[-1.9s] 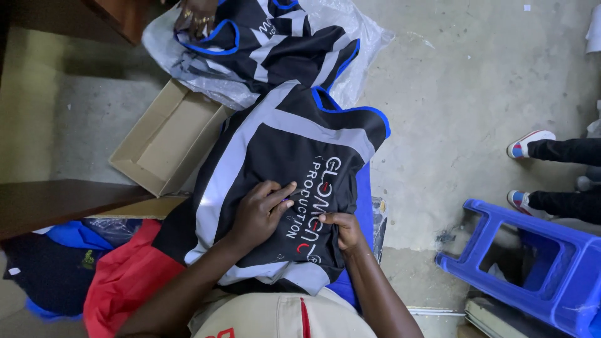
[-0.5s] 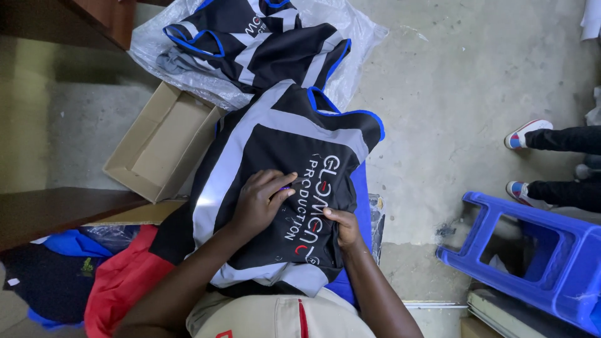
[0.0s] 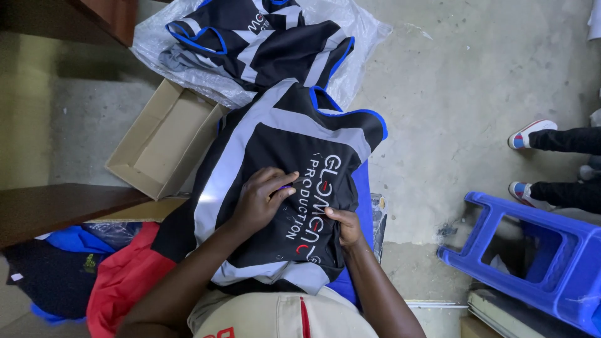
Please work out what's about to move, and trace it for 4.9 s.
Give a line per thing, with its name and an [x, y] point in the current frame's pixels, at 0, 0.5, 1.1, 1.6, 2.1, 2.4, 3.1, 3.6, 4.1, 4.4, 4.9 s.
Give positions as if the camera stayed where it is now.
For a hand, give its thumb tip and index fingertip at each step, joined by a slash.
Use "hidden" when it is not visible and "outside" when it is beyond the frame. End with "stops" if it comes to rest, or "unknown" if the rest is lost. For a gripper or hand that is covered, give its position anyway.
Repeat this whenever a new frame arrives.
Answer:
small purple thread snips: [286, 187] [294, 183] [294, 180] [290, 177] [299, 174] [291, 171] [297, 171] [303, 174] stops
left hand: [295, 188]/[299, 173] [296, 186]/[301, 176] [299, 182]/[302, 174] [300, 180]/[304, 166] [300, 177]/[306, 168] [299, 174]/[303, 161] [300, 174]/[306, 164] [310, 176]/[316, 160] stops
right hand: [326, 214]/[315, 200] [328, 218]/[319, 204] [327, 219]/[319, 203] [325, 220]/[319, 198] [322, 221]/[317, 199] [322, 221]/[317, 198] [323, 217]/[317, 194] [318, 212]/[320, 194] [325, 227]/[323, 204] [322, 227]/[320, 202] [326, 233]/[322, 211]

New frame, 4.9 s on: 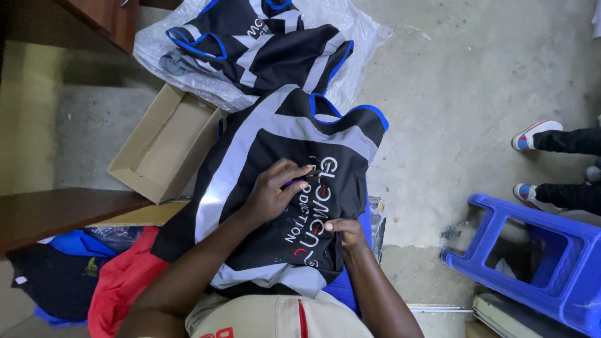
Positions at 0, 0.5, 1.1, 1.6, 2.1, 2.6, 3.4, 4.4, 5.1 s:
small purple thread snips: [299, 179] [305, 177] [306, 174] [310, 177] [311, 177] [310, 176] [310, 178] [319, 172] [299, 237]
left hand: [308, 183]/[312, 167] [305, 182]/[310, 170] [306, 178]/[311, 165] [307, 181]/[314, 169] [308, 181]/[316, 172] [306, 181]/[313, 171] [308, 182]/[314, 173] [317, 174]/[321, 164] [309, 262]/[314, 270]
right hand: [324, 236]/[320, 215] [324, 232]/[321, 210] [318, 229]/[316, 205] [318, 227]/[316, 202] [317, 226]/[316, 203] [319, 223]/[319, 199] [316, 222]/[318, 200] [315, 225]/[314, 205] [323, 225]/[321, 207]

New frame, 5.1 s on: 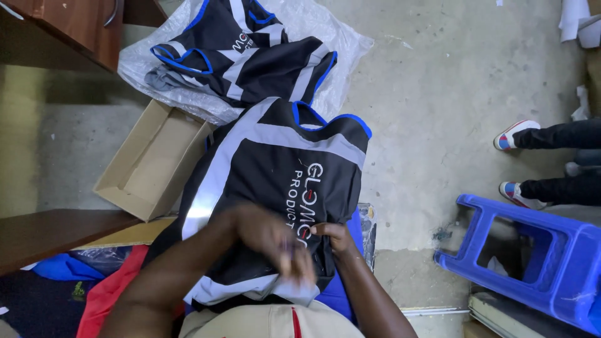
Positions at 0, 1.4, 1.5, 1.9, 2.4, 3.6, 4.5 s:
small purple thread snips: [286, 249] [280, 193] [257, 161] [294, 175] [297, 178] [288, 181] [293, 192]
left hand: [297, 273]/[303, 281] [300, 199]/[311, 192] [271, 155]/[273, 146] [294, 184]/[298, 162] [298, 183]/[304, 167] [287, 187]/[293, 176] [295, 197]/[301, 180]
right hand: [314, 234]/[311, 216] [315, 188]/[307, 182] [320, 187]/[317, 180] [322, 181]/[315, 177] [322, 184]/[314, 178] [325, 182]/[312, 176] [325, 178]/[323, 171]

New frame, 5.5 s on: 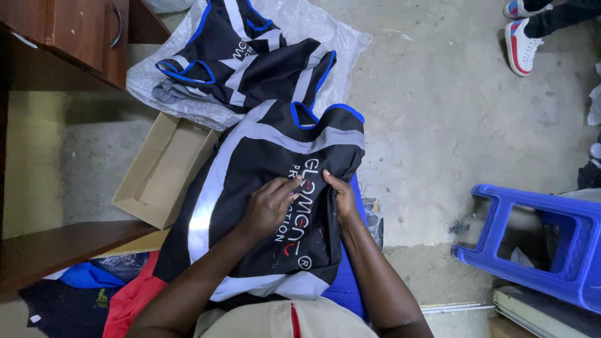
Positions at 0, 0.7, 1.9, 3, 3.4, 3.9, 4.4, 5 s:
left hand: [299, 195]/[303, 183] [296, 198]/[299, 185] [299, 196]/[302, 185] [293, 195]/[296, 182] [292, 196]/[295, 183] [290, 194]/[297, 185] [292, 192]/[298, 183] [285, 197]/[292, 187]
right hand: [333, 173]/[328, 170] [332, 178]/[333, 169] [330, 179]/[331, 170] [326, 183]/[325, 174] [335, 177]/[333, 171] [335, 175]/[333, 171] [330, 176]/[328, 171] [326, 165]/[320, 165]

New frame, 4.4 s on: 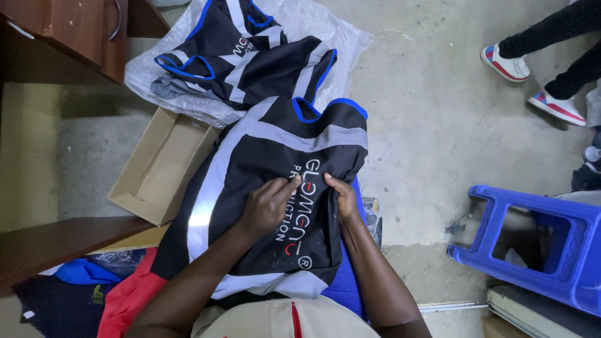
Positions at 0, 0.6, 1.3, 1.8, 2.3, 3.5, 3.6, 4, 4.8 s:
black safety vest with reflective stripes and blue trim: [265, 193] [262, 193] [262, 193] [261, 193] [258, 200] [267, 201] [271, 202] [275, 199] [279, 186]
small purple thread snips: [293, 189] [288, 192] [287, 191] [289, 189] [274, 250] [310, 196] hidden hidden hidden
left hand: [294, 192]/[301, 183] [286, 196]/[294, 186] [286, 195]/[293, 187] [289, 191]/[296, 183] [283, 253]/[289, 235] [314, 216]/[321, 222] [256, 125]/[246, 102] [299, 277]/[319, 268] [312, 271]/[325, 275]
right hand: [331, 176]/[328, 171] [327, 165]/[321, 165] [330, 165]/[325, 165] [330, 167]/[323, 167] [315, 230]/[307, 230] [331, 237]/[324, 231] [333, 240]/[327, 232] [363, 216]/[380, 201] [379, 134]/[382, 114]

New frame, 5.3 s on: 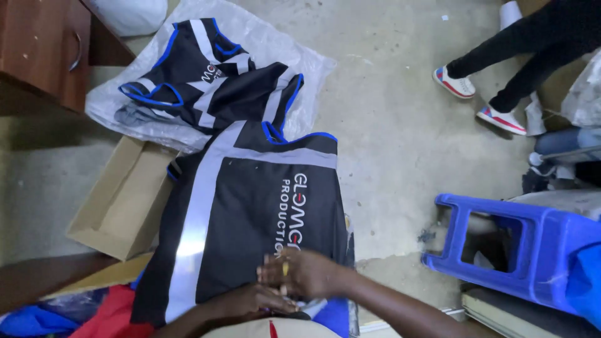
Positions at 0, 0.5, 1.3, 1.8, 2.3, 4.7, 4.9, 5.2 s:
black safety vest with reflective stripes and blue trim: [249, 219] [242, 229] [245, 226] [243, 225] [243, 222] [70, 157] [220, 138] [289, 207]
small purple thread snips: [266, 309] [260, 323] [273, 323] hidden hidden hidden hidden hidden
left hand: [277, 315]/[295, 311] [275, 326]/[293, 323] [276, 324]/[298, 328] [284, 320]/[296, 328] [281, 322]/[297, 322] unknown
right hand: [280, 294]/[262, 278] [275, 315]/[252, 287] [301, 269]/[284, 258] [277, 246]/[259, 230] [307, 184]/[298, 166] [266, 177]/[252, 173] [317, 249]/[282, 240] [358, 240]/[348, 219]

